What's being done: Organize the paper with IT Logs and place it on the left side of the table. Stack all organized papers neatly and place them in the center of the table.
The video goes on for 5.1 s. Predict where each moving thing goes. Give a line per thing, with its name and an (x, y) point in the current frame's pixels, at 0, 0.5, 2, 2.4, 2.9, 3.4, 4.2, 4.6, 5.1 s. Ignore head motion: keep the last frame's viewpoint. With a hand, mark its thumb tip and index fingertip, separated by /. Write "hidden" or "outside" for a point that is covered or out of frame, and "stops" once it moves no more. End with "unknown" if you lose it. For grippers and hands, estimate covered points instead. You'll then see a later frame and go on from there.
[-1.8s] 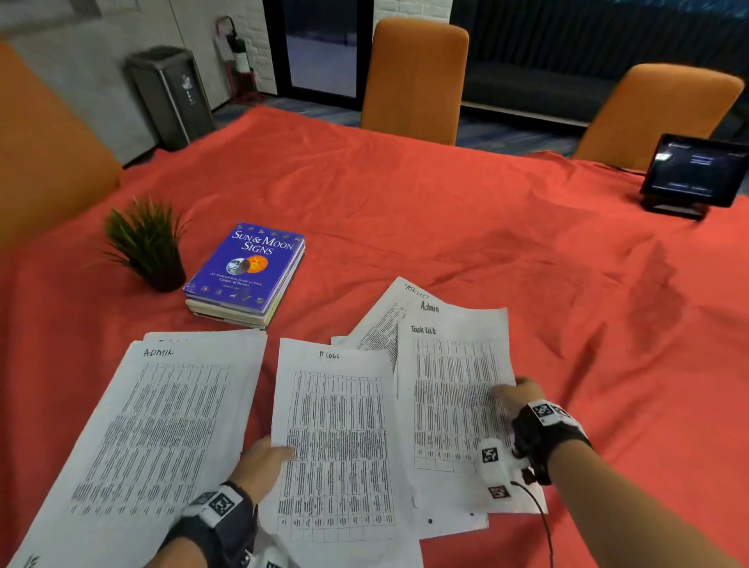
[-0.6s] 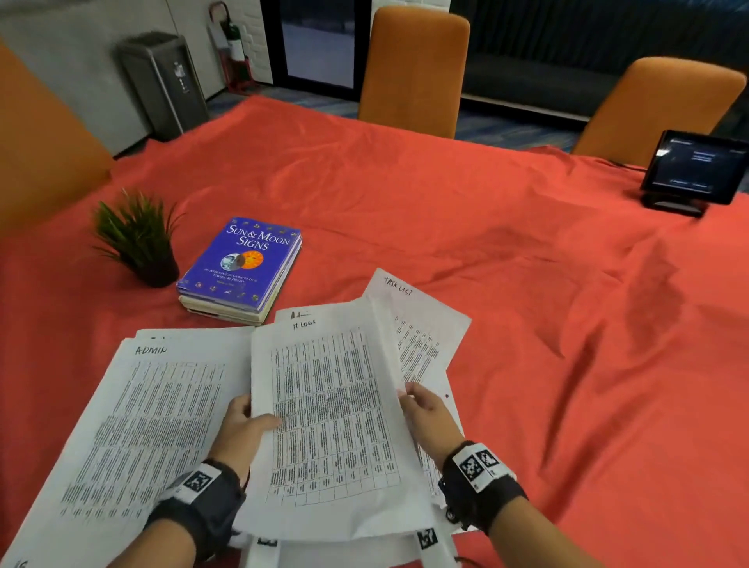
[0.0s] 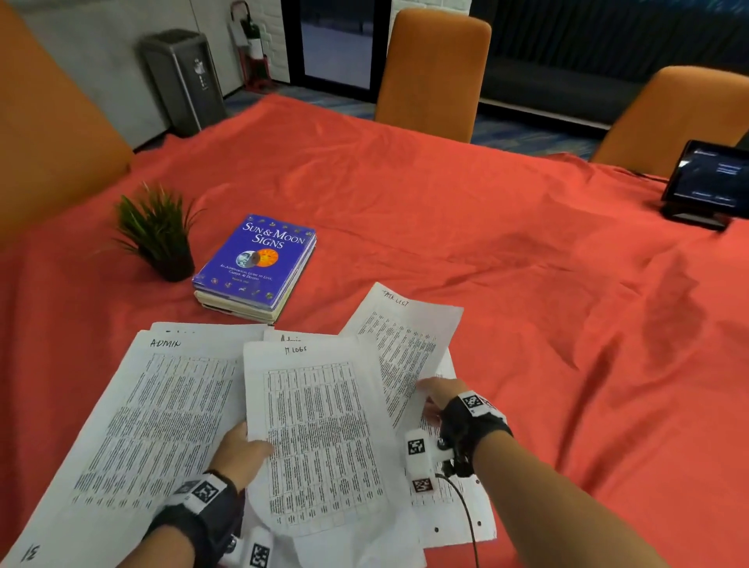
paper stack with IT Logs top sheet: (322, 439) (327, 425) (406, 445) (399, 455) (408, 350) (392, 359) (175, 429) (168, 434) (154, 437)
hole-punched IT Logs sheet: (445, 486) (445, 486) hidden (410, 355) (434, 268) hidden hidden hidden hidden
left hand: (271, 451)/(277, 428) (278, 424)/(282, 424) (352, 419)/(354, 419) (354, 436)/(350, 421) (327, 333)/(326, 341) (334, 347)/(315, 311) (109, 403)/(116, 397) (103, 419)/(107, 414) (103, 408)/(107, 402)
right hand: (416, 387)/(422, 389) (405, 406)/(389, 407) (460, 408)/(449, 394) (439, 424)/(443, 414) (467, 352)/(466, 340) (439, 365)/(442, 350) (227, 417)/(226, 400) (223, 412)/(260, 390) (183, 417)/(206, 419)

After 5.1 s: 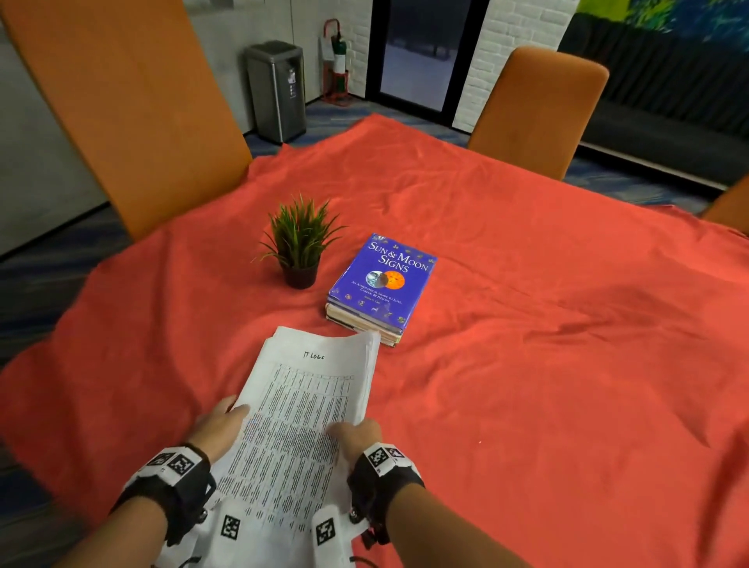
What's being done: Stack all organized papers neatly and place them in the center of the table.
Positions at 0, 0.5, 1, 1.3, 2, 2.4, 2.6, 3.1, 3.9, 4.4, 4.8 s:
paper stack with IT Logs top sheet: (290, 443) (369, 401) (644, 474) (655, 497) (667, 509) (661, 513) (681, 507) (644, 477) (549, 486) (573, 507) (656, 507)
left hand: (246, 406)/(243, 399) (319, 349)/(317, 343) (574, 391)/(556, 366) (608, 419)/(600, 394) (629, 450)/(596, 406) (608, 428)/(602, 407) (683, 426)/(660, 414) (520, 439)/(499, 406) (432, 445)/(452, 436) (461, 429)/(480, 417) (648, 385)/(657, 379)
right hand: (325, 430)/(337, 433) (415, 391)/(410, 404) (723, 479)/(726, 468) (700, 478)/(734, 481) (717, 496)/outside (747, 506)/outside outside outside (665, 544)/(667, 531) outside (666, 436)/(662, 446)

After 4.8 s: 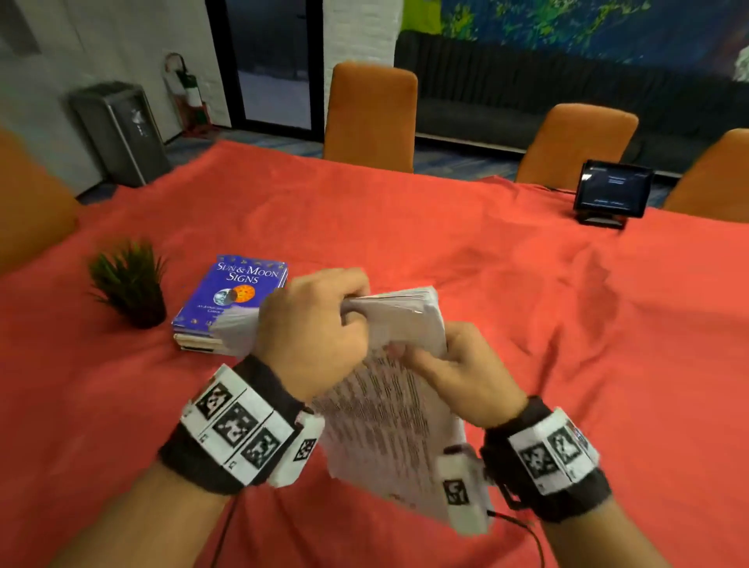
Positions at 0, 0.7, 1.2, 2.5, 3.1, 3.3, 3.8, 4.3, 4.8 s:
paper stack with IT Logs top sheet: (380, 404) (380, 371) (384, 398) (373, 402) (367, 430) (370, 411) (374, 382) (377, 410) (373, 399)
left hand: (350, 312)/(353, 305) (327, 331)/(331, 315) (329, 366)/(337, 341) (274, 376)/(267, 366) (297, 414)/(301, 406) (359, 369)/(356, 352) (304, 320)/(321, 308) (331, 373)/(335, 354) (338, 419)/(338, 400)
right hand: (389, 348)/(395, 357) (448, 345)/(443, 333) (435, 367)/(434, 361) (493, 388)/(486, 390) (466, 431)/(468, 423) (403, 396)/(398, 368) (452, 325)/(436, 320) (426, 373)/(422, 371) (405, 415)/(406, 401)

